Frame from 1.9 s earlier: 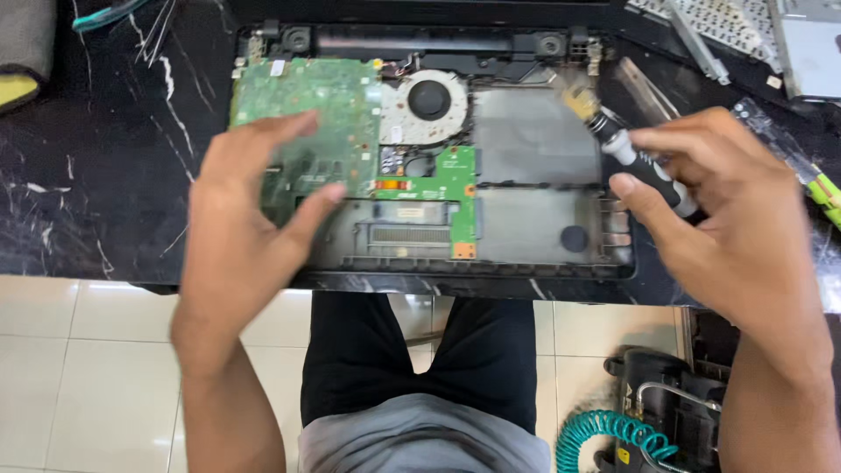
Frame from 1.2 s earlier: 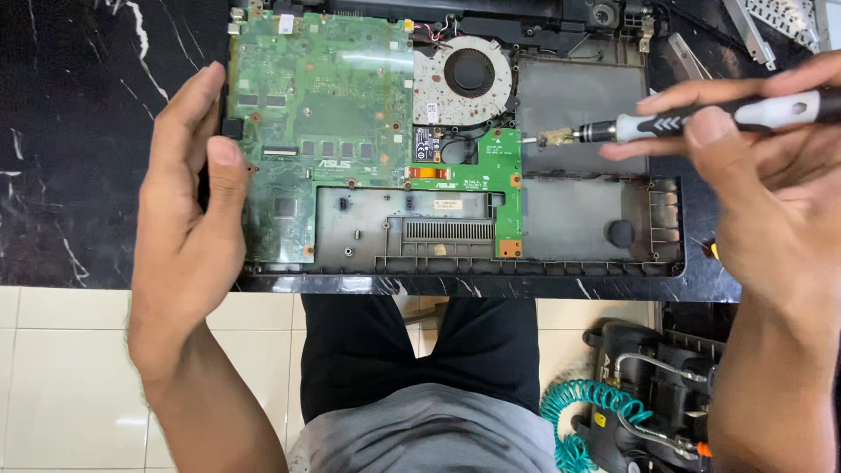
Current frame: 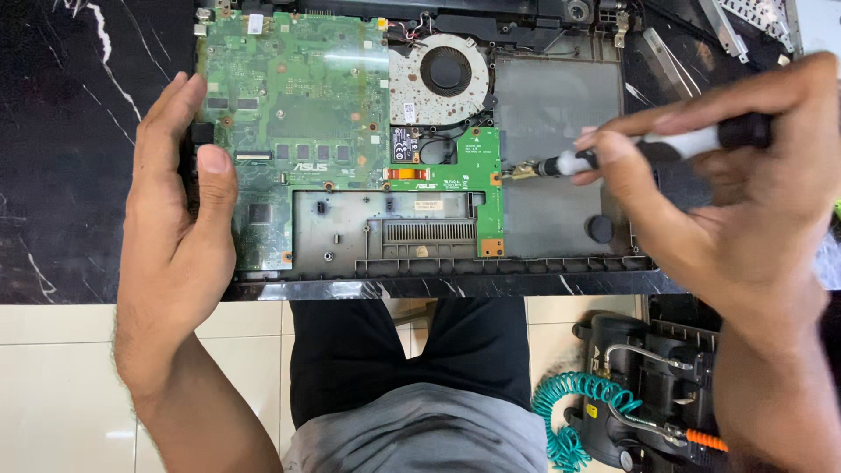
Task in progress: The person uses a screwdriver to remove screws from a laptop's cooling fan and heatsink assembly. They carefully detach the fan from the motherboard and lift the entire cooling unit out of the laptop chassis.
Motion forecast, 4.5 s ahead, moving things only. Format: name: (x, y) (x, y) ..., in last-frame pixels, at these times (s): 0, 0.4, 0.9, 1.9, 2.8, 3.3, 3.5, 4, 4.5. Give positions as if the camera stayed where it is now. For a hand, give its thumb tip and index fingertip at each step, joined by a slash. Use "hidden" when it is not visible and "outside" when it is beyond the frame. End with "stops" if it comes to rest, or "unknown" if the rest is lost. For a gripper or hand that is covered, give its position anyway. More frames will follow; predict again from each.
black and white precision screwdriver: (647, 150) (566, 102) (572, 87) (595, 95) (596, 103) (591, 115) (592, 118) (590, 124) (598, 123)
left hand: (211, 154)/(197, 82) (208, 158)/(195, 87) (211, 157)/(193, 84) (217, 155)/(197, 86) (223, 159)/(199, 88) (223, 159)/(202, 87) (223, 157)/(202, 84) (230, 159)/(207, 85) (233, 160)/(210, 89)
right hand: (604, 130)/(687, 120) (510, 117)/(571, 82) (573, 56)/(547, 16) (610, 111)/(588, 54) (565, 82)/(596, 71) (628, 163)/(573, 59) (601, 106)/(568, 67) (532, 126)/(593, 76) (653, 183)/(592, 73)

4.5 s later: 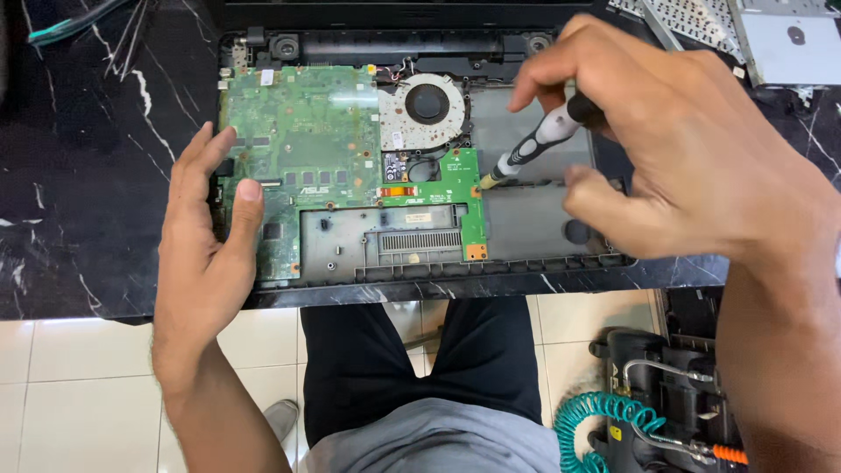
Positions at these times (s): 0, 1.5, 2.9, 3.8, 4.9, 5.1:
black and white precision screwdriver: (543, 137) (596, 162) (542, 139) (550, 142) (616, 210) (608, 212)
left hand: (250, 186)/(233, 131) (470, 221)/(463, 192) (448, 232)/(444, 194) (449, 233)/(445, 194) (478, 240)/(480, 224) (480, 239)/(481, 232)
right hand: (595, 182)/(533, 97) (621, 137)/(651, 133) (528, 142)/(521, 105) (548, 136)/(542, 98) (680, 178)/(693, 201) (657, 186)/(671, 205)

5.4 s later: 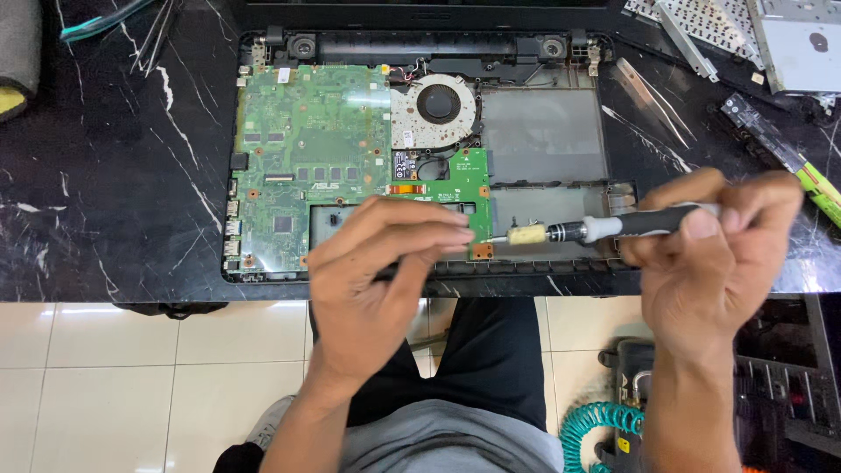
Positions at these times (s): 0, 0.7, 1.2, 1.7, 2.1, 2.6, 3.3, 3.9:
black and white precision screwdriver: (628, 225) (603, 251) (607, 254) (604, 240) (596, 233) (629, 236) (605, 246) (552, 238)
left hand: (448, 230)/(466, 234) (428, 252)/(482, 238) (469, 242)/(498, 219) (486, 237)/(487, 205) (469, 218)/(474, 184) (467, 226)/(463, 174) (412, 207)/(432, 186) (412, 211)/(432, 188)
right hand: (697, 206)/(732, 219) (661, 253)/(707, 252) (673, 260)/(720, 258) (668, 246)/(716, 248) (645, 243)/(695, 236) (630, 227)/(698, 211) (594, 251)/(654, 236) (566, 261)/(527, 221)

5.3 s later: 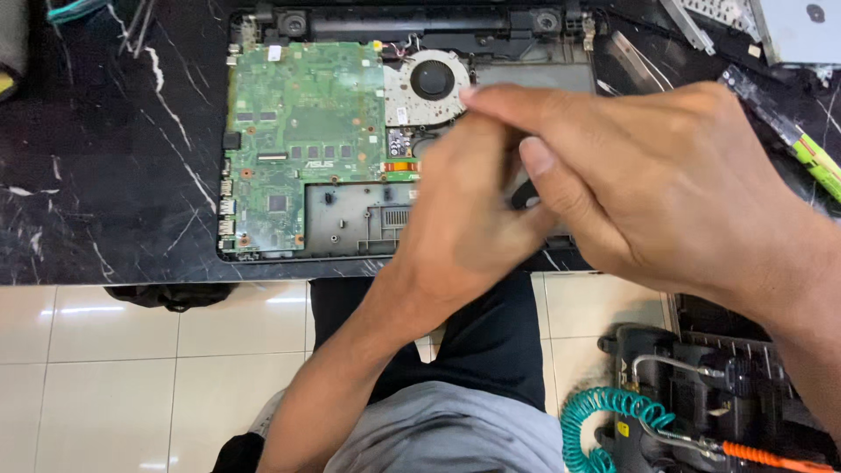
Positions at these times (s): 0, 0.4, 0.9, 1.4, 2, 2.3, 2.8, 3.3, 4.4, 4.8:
black and white precision screwdriver: (526, 193) (528, 185) (535, 188) (518, 204) (560, 183) (547, 191) (547, 192) (547, 190) (607, 165) (594, 176)
left hand: (556, 180)/(522, 156) (552, 178)/(509, 176) (561, 172)/(523, 164) (551, 205)/(540, 168) (516, 244)/(486, 219) (464, 220)/(441, 217) (438, 222)/(432, 218) (436, 224)/(432, 213) (447, 191)/(447, 181) (400, 172)/(418, 178)
right hand: (538, 146)/(484, 98) (551, 128)/(493, 84) (556, 136)/(501, 94) (540, 147)/(481, 125) (523, 191)/(537, 130) (522, 223)/(534, 157) (572, 214)/(537, 141) (562, 198)/(549, 144) (678, 131)/(707, 140) (642, 176)/(690, 167)

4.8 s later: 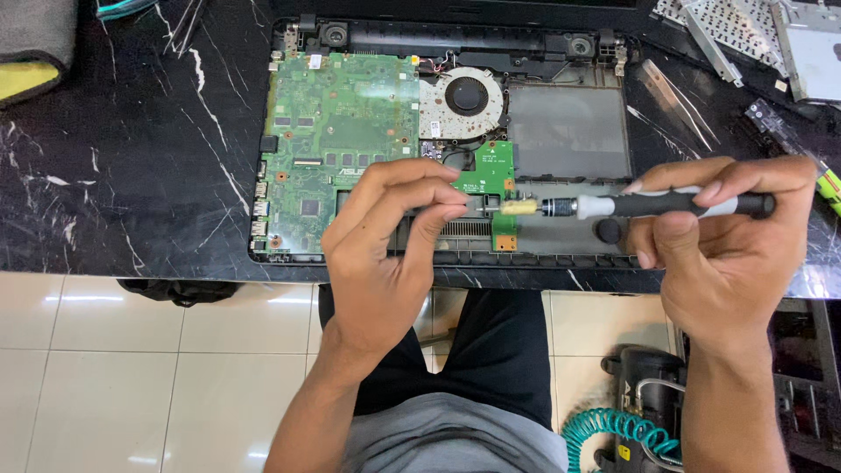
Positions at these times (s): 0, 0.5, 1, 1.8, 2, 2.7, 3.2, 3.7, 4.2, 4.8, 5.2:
black and white precision screwdriver: (628, 205) (622, 226) (645, 196) (608, 136) (605, 134) (551, 92) (547, 80) (546, 71) (546, 69) (544, 76) (549, 79)
left hand: (443, 193)/(460, 199) (469, 209)/(495, 211) (463, 215)/(463, 166) (486, 227)/(475, 227) (486, 227)/(472, 229) stops
right hand: (679, 209)/(727, 202) (653, 236)/(711, 224) (688, 205)/(724, 200) (628, 111)/(673, 115) (623, 110)/(669, 114) (519, 59)/(567, 50) (548, 64)/(528, 35) (529, 53)/(540, 29) (570, 80)/(532, 18) (563, 101)/(538, 33) (546, 64)/(545, 36)

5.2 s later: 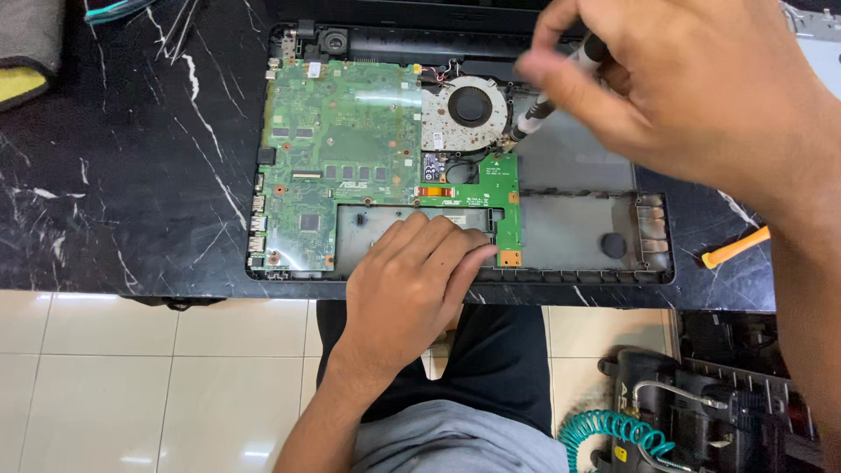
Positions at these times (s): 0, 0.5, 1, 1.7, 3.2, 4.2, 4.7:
black and white precision screwdriver: (559, 92) (557, 93) (567, 92) (615, 82) (620, 125) (560, 89) (567, 79)
left hand: (492, 248)/(477, 248) (494, 247)/(478, 247) (496, 247)/(479, 247) (491, 242)/(475, 243) (486, 235)/(478, 220) stops
right hand: (557, 78)/(555, 48) (567, 102)/(563, 55) (608, 118)/(561, 52) (619, 65)/(649, 32) (627, 102)/(665, 101) (539, 79)/(563, 48) (582, 89)/(573, 35)

